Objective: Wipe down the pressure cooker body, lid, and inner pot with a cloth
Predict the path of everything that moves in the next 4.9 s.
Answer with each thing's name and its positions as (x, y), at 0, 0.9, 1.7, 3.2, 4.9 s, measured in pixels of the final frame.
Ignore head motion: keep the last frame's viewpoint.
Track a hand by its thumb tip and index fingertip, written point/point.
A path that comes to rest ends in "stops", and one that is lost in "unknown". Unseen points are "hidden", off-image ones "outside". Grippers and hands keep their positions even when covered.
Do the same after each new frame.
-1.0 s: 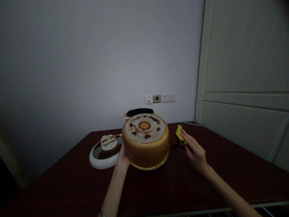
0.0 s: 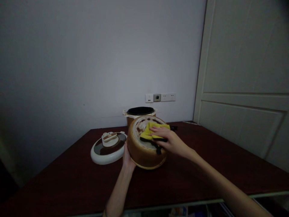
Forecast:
yellow cloth with black trim: (154, 133) (141, 138) (152, 130) (138, 124) (135, 135)
right hand: (154, 141)/(148, 136) (142, 145)/(136, 135) (150, 134)/(146, 126) (137, 128)/(133, 119) (128, 144)/(124, 133)

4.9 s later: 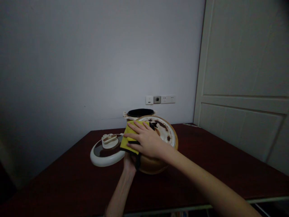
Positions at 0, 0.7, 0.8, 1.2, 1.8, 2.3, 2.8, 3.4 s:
golden inner pot: hidden (154, 146) (155, 146) (153, 145) (150, 142) (153, 140) (155, 144) (151, 147)
yellow cloth with black trim: (134, 137) (170, 126) (175, 127) (185, 152) (183, 157) stops
right hand: (128, 146)/(124, 135) (168, 123)/(168, 127) (170, 124)/(170, 128) (175, 147)/(173, 146) (167, 120)/(159, 131) (173, 126)/(163, 132) (181, 151)/(172, 127) (167, 170)/(170, 137)

